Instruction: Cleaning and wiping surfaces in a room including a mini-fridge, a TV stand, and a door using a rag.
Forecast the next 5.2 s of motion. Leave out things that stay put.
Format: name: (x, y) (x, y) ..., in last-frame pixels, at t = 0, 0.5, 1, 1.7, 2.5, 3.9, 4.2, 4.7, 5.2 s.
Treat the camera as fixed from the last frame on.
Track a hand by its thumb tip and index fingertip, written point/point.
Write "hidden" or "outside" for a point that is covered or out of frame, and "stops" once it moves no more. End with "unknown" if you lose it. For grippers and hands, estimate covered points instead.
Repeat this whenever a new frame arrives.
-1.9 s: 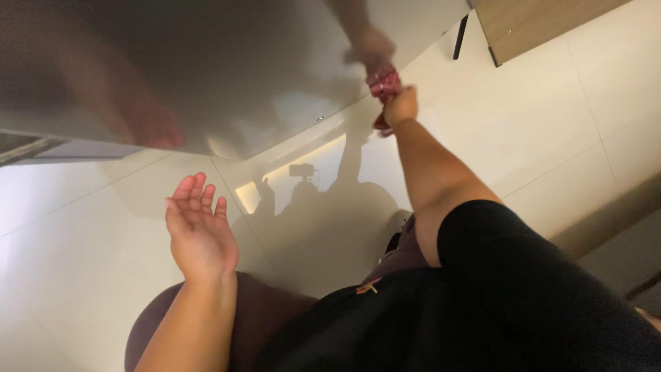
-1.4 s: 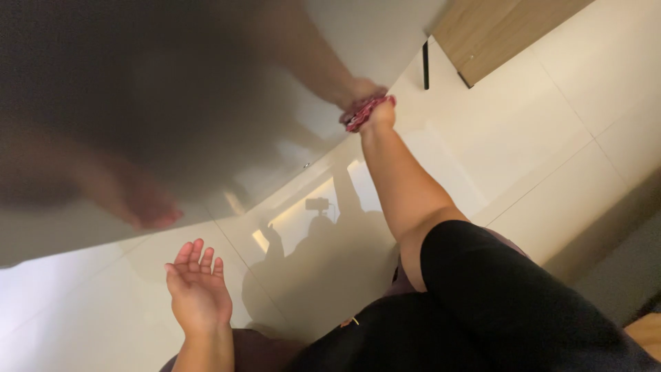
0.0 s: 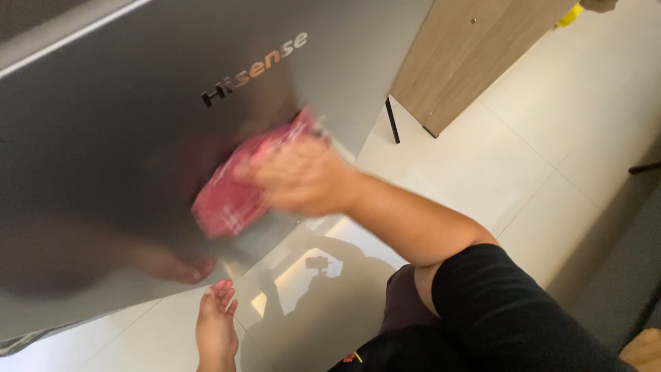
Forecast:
red rag with white stripes: (243, 181) (192, 169) (342, 17) (147, 242) (185, 281) (200, 260) (293, 126) (10, 257) outside
left hand: (207, 292)/(221, 283) (213, 284)/(226, 276) (213, 282)/(216, 277) (197, 299)/(204, 290) (130, 325)/(135, 309) (193, 283)/(197, 275) (194, 282)/(198, 275) (196, 276)/(199, 271) (195, 276)/(200, 269)
right hand: (274, 193)/(271, 181) (220, 202)/(206, 158) (297, 69)/outside (168, 265)/(159, 255) (209, 297)/(182, 290) (220, 258)/(214, 261) (282, 145)/(265, 110) (102, 258)/(57, 257) (76, 265)/outside

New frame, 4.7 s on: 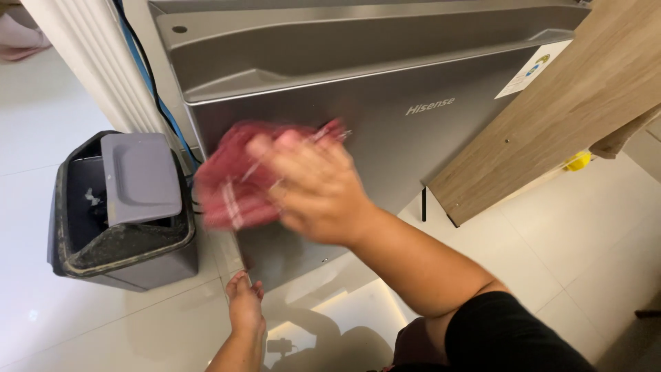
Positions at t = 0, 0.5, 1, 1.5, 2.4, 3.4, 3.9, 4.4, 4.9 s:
red rag with white stripes: (248, 174) (241, 171) (255, 157) (295, 158) (257, 164) (230, 193) (394, 144) (313, 167) (275, 192)
left hand: (242, 276)/(243, 273) (243, 275)/(246, 271) (230, 281)/(233, 275) (226, 279)/(232, 271) (229, 281)/(234, 273) (231, 281)/(236, 273) (230, 284)/(233, 276) (232, 284)/(236, 277) (241, 281)/(244, 275)
right hand: (287, 196)/(275, 182) (275, 193)/(247, 168) (277, 186)/(266, 148) (293, 195)/(290, 158) (265, 204)/(257, 162) (246, 227)/(225, 197) (363, 170)/(394, 122) (317, 207)/(311, 170) (295, 215)/(278, 197)

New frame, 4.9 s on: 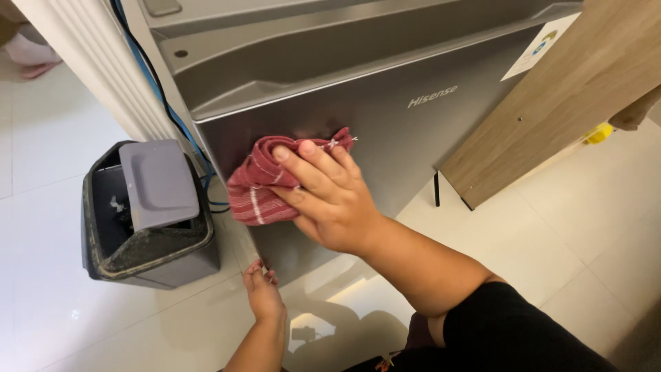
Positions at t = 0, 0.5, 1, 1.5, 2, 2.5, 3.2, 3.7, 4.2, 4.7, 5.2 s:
red rag with white stripes: (274, 178) (352, 115) (360, 147) (462, 140) (445, 165) (300, 218) (333, 155) (314, 156) (310, 207) (315, 211) (319, 186)
right hand: (296, 198)/(277, 182) (332, 159)/(353, 110) (358, 180)/(374, 158) (460, 137)/(465, 123) (448, 164)/(452, 153) (321, 225)/(321, 224) (339, 190)/(327, 162) (320, 185)/(334, 133) (317, 228)/(314, 208) (324, 232)/(319, 220) (326, 215)/(320, 189)

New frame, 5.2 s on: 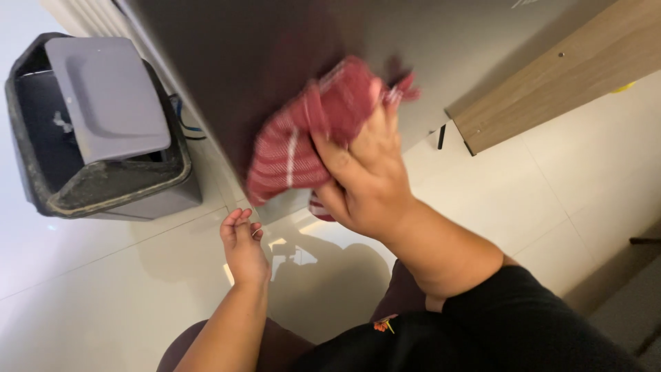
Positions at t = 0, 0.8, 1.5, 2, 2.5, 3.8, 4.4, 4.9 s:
red rag with white stripes: (315, 129) (319, 156) (263, 149) (244, 109) (427, 129) (299, 201) (361, 178) (413, 147)
left hand: (242, 220)/(239, 212) (234, 223)/(230, 217) (235, 217)/(231, 211) (233, 215)/(230, 210) (232, 225)/(227, 217) (246, 210)/(244, 203) (244, 215)/(239, 210) (240, 217)/(233, 211)
right hand: (322, 170)/(317, 134) (334, 176)/(325, 169) (302, 169)/(308, 171) (299, 152)/(286, 142) (426, 134)/(429, 121) (314, 208)/(297, 205) (382, 190)/(374, 178) (410, 147)/(425, 122)

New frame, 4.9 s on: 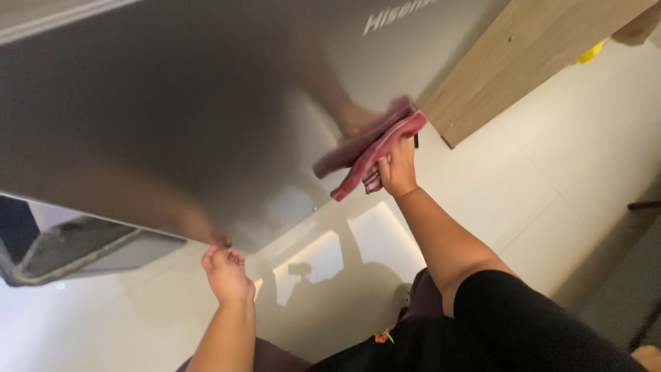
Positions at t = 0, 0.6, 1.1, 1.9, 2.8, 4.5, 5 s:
red rag with white stripes: (377, 155) (264, 195) (218, 183) (219, 165) (181, 165) (311, 293) (126, 133)
right hand: (374, 156)/(383, 131) (264, 216)/(273, 194) (248, 201)/(233, 192) (250, 190)/(229, 165) (189, 220)/(192, 163) (328, 299)/(313, 295) (137, 160)/(123, 126)

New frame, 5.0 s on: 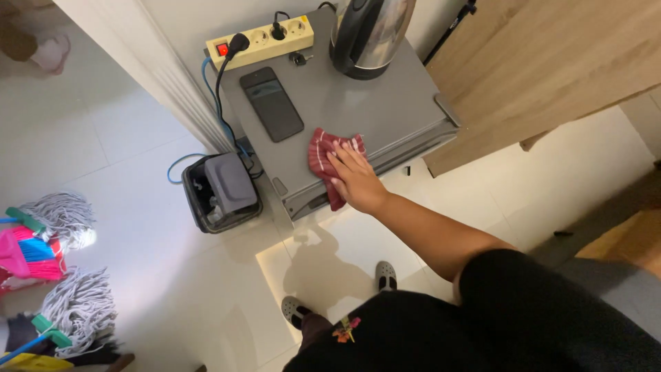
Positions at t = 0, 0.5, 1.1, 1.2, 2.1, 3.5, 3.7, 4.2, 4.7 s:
red rag with white stripes: (328, 160) (390, 105) (372, 139) (346, 156) outside outside outside outside outside
wooden chair: hidden (194, 281) (194, 281) (194, 281) (194, 281) outside outside stops
right hand: (334, 181)/(329, 155) (386, 107)/(405, 84) (375, 159)/(368, 123) (359, 176)/(341, 143) outside outside outside outside outside

